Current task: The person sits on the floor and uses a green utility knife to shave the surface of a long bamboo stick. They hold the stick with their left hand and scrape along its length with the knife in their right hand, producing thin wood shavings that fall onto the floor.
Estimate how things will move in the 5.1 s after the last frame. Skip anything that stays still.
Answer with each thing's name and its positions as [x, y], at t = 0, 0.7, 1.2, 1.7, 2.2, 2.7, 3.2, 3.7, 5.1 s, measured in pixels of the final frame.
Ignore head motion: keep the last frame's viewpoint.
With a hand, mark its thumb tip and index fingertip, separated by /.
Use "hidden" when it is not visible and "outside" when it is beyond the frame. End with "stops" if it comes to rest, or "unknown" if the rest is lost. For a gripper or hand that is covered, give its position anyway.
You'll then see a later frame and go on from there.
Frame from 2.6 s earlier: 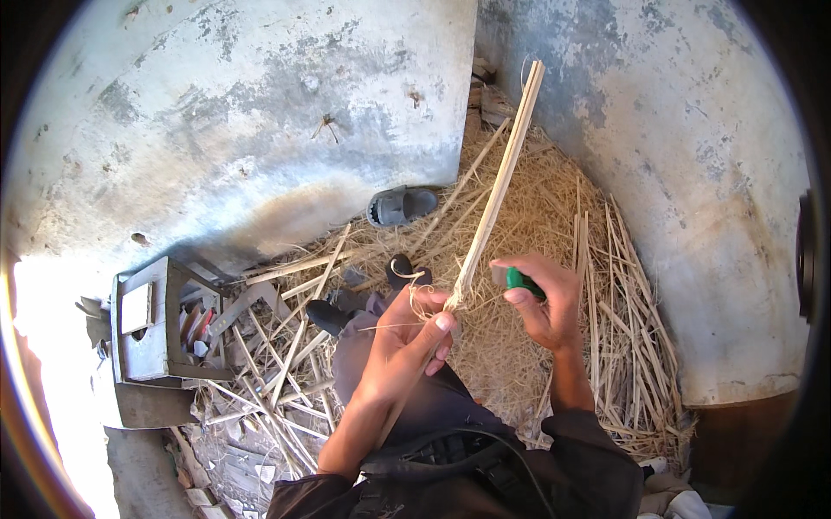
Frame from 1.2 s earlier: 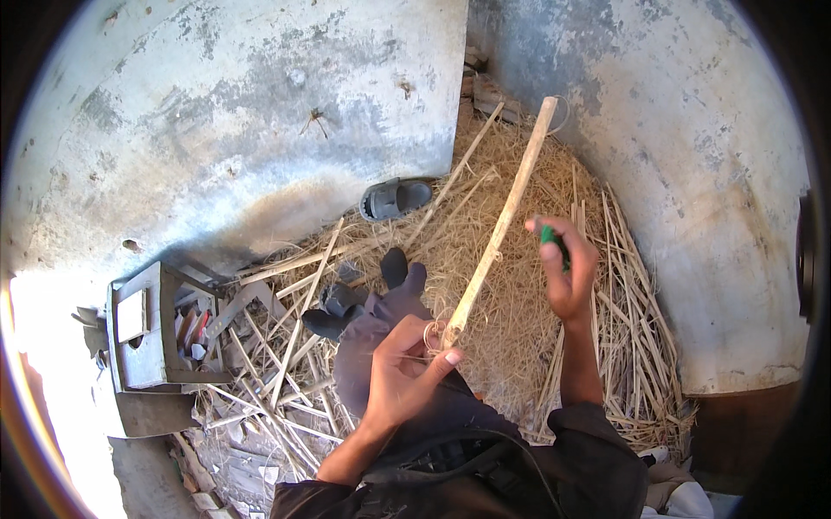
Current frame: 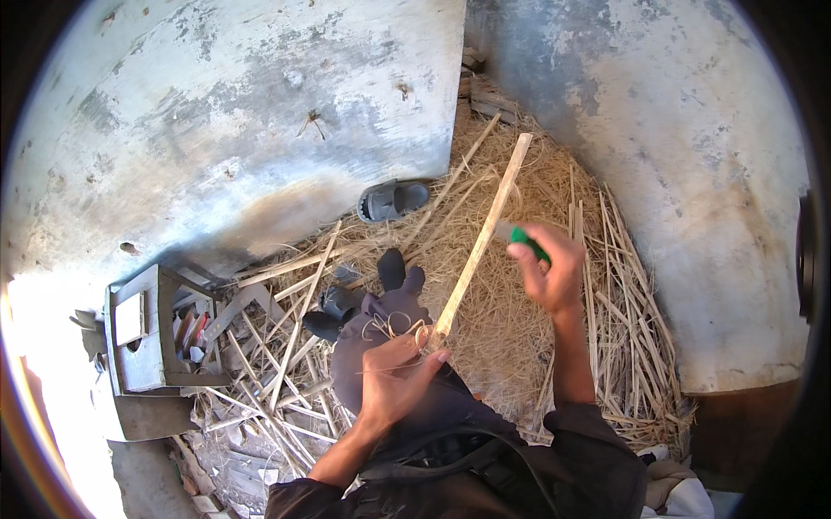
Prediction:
long bamboo stick: [475, 257] [464, 251] [461, 249] [464, 258] [468, 260] [486, 271] [481, 260] [471, 258] [468, 253]
green utility knife: [522, 239] [472, 302] [475, 291] [502, 242] [520, 211] [562, 160] [543, 222] [541, 237] [477, 306]
left hand: [446, 354]/[435, 335] [433, 343]/[438, 344] [435, 345]/[432, 328] [440, 347]/[433, 333] [439, 345]/[436, 334] [447, 358]/[435, 362] [440, 349]/[451, 328] [436, 336]/[416, 297] [448, 345]/[446, 319]
right hand: [508, 244]/[512, 233] [460, 317]/[466, 290] [465, 302]/[473, 279] [491, 251]/[498, 233] [505, 218]/[514, 203] [552, 158]/[551, 160] [535, 229]/[531, 216] [533, 246]/[541, 228] [465, 320]/[477, 294]

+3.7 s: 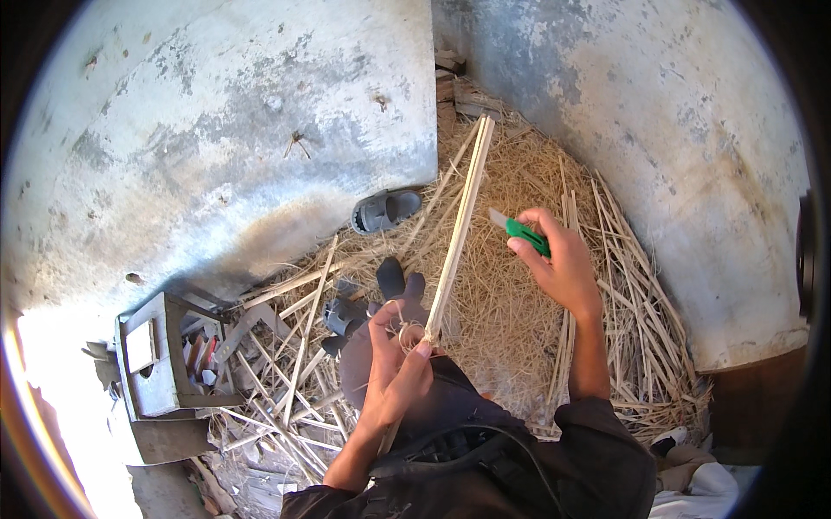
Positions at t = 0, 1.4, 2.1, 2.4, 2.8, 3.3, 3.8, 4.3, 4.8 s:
green utility knife: [521, 231] [460, 305] [464, 296] [465, 287] [572, 181] [475, 297] [507, 218] [514, 180] [524, 159]
left hand: [423, 339]/[403, 302] [437, 347]/[433, 321] [436, 341]/[433, 323] [435, 339]/[432, 318] [435, 348]/[436, 337] [436, 345]/[433, 324] [439, 350]/[434, 330] stops
right hand: [513, 241]/[521, 222] [450, 320]/[459, 294] [454, 308]/[463, 285] [454, 301]/[466, 279] [563, 179]/[561, 178] [461, 313]/[469, 288] [489, 226]/[497, 212] [497, 189]/[505, 176] [507, 164]/[515, 153]

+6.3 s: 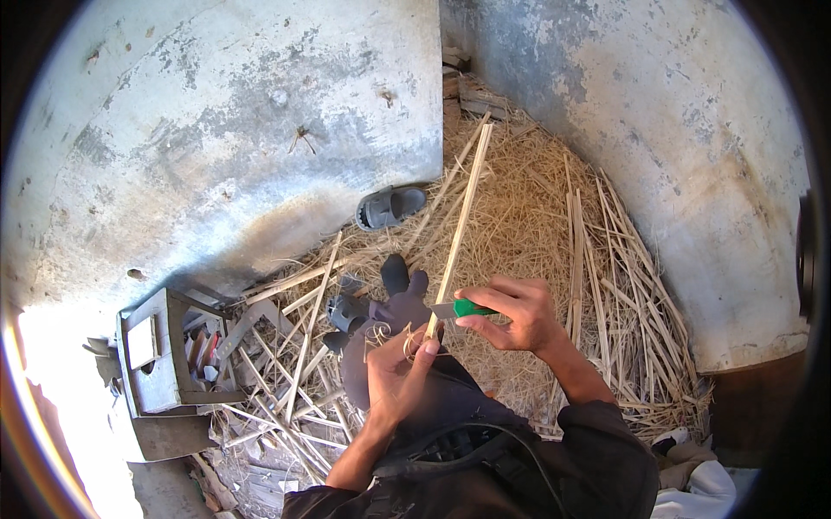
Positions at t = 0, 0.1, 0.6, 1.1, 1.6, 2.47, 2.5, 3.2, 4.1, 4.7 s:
long bamboo stick: [453, 254] [454, 254] [452, 255] [468, 264] [464, 259] stops
green utility knife: [465, 308] [465, 306] [470, 294] [508, 240] [518, 196] [539, 197] [534, 209] [465, 313] [476, 287] [486, 269]
left hand: [434, 343]/[436, 325] [436, 343]/[436, 324] [435, 343]/[434, 324] [439, 348]/[436, 331] [437, 344]/[436, 328] [426, 341]/[453, 344] [425, 341]/[453, 345] [435, 346]/[446, 333] stops
right hand: [459, 324]/[463, 294] [460, 321]/[464, 293] [462, 309]/[469, 281] [492, 254]/[500, 232] [503, 204]/[510, 185] [537, 209]/[530, 201] [532, 220]/[525, 210] [457, 330]/[464, 303] [466, 300]/[475, 277] [471, 280]/[481, 257]

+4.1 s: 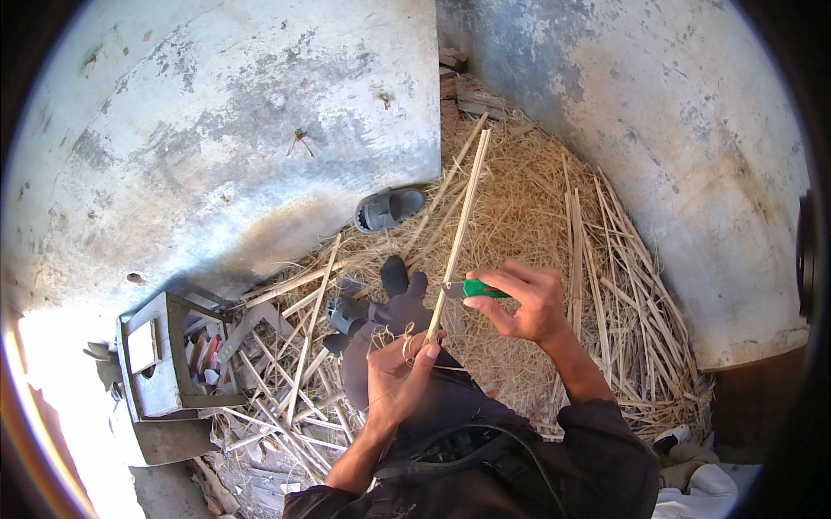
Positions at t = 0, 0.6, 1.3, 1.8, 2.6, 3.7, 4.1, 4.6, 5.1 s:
long bamboo stick: [453, 259] [457, 260] [472, 266] [480, 272] [466, 262] [460, 258] [473, 267] stops
green utility knife: [475, 288] [485, 270] [533, 189] [608, 143] [525, 234] [474, 303] [520, 232] [527, 190] [535, 176]
left hand: [435, 348]/[440, 335] [436, 348]/[439, 336] [442, 353]/[443, 342] [443, 363]/[446, 351] [439, 357]/[447, 343] [444, 350]/[438, 334] [440, 358]/[438, 343] [441, 354]/[438, 341] [443, 350]/[440, 338]
right hand: [465, 302]/[474, 279] [470, 281]/[480, 259] [519, 193]/[527, 179] [599, 138]/[592, 143] [511, 243]/[508, 230] [463, 320]/[477, 296] [503, 243]/[514, 230] [513, 200]/[523, 185] [522, 177]/[529, 169]

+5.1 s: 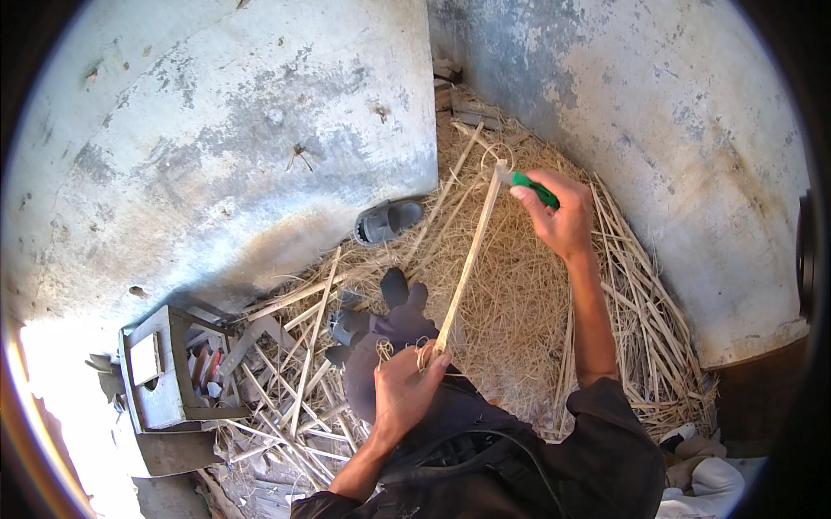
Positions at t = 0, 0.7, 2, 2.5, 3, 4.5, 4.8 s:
long bamboo stick: [467, 270] [455, 269] [443, 271] [456, 271] [470, 275] stops
green utility knife: [527, 184] [528, 227] [455, 333] [486, 286] [556, 199] [543, 246] [476, 330]
left hand: [442, 359]/[440, 347] [426, 352]/[447, 351] [428, 349]/[434, 368] [438, 356]/[441, 344] [443, 365]/[444, 350] [453, 370]/[438, 352] [452, 366]/[437, 347]
right hand: [514, 186]/[522, 178] [521, 237]/[519, 234] [447, 347]/[455, 323] [475, 296]/[483, 275] [545, 204]/[547, 201] [528, 248]/[532, 242] [465, 345]/[475, 322]

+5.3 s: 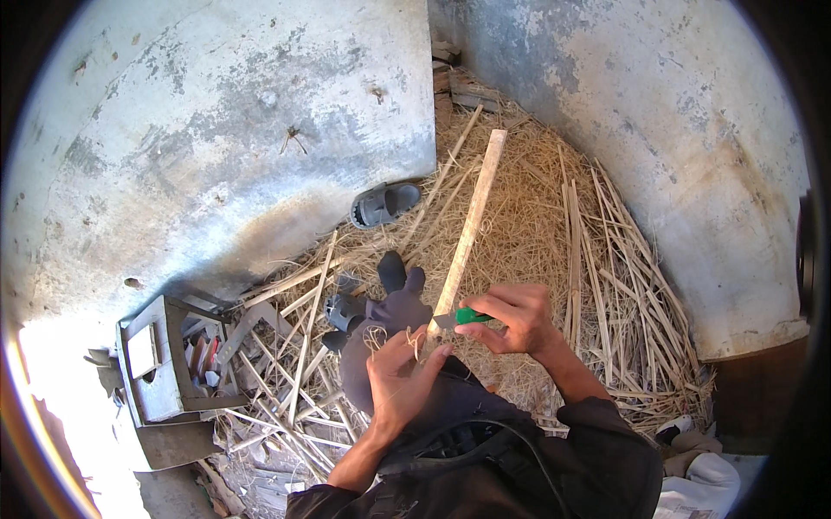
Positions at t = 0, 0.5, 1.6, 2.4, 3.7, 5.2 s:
green utility knife: [466, 317] [474, 297] [504, 238] [545, 161] [494, 260] [497, 234]
right hand: [456, 331]/[467, 308] [463, 313]/[475, 289] [491, 247]/[501, 228] [534, 159]/[541, 151] [483, 273]/[495, 254] [486, 245]/[496, 227]

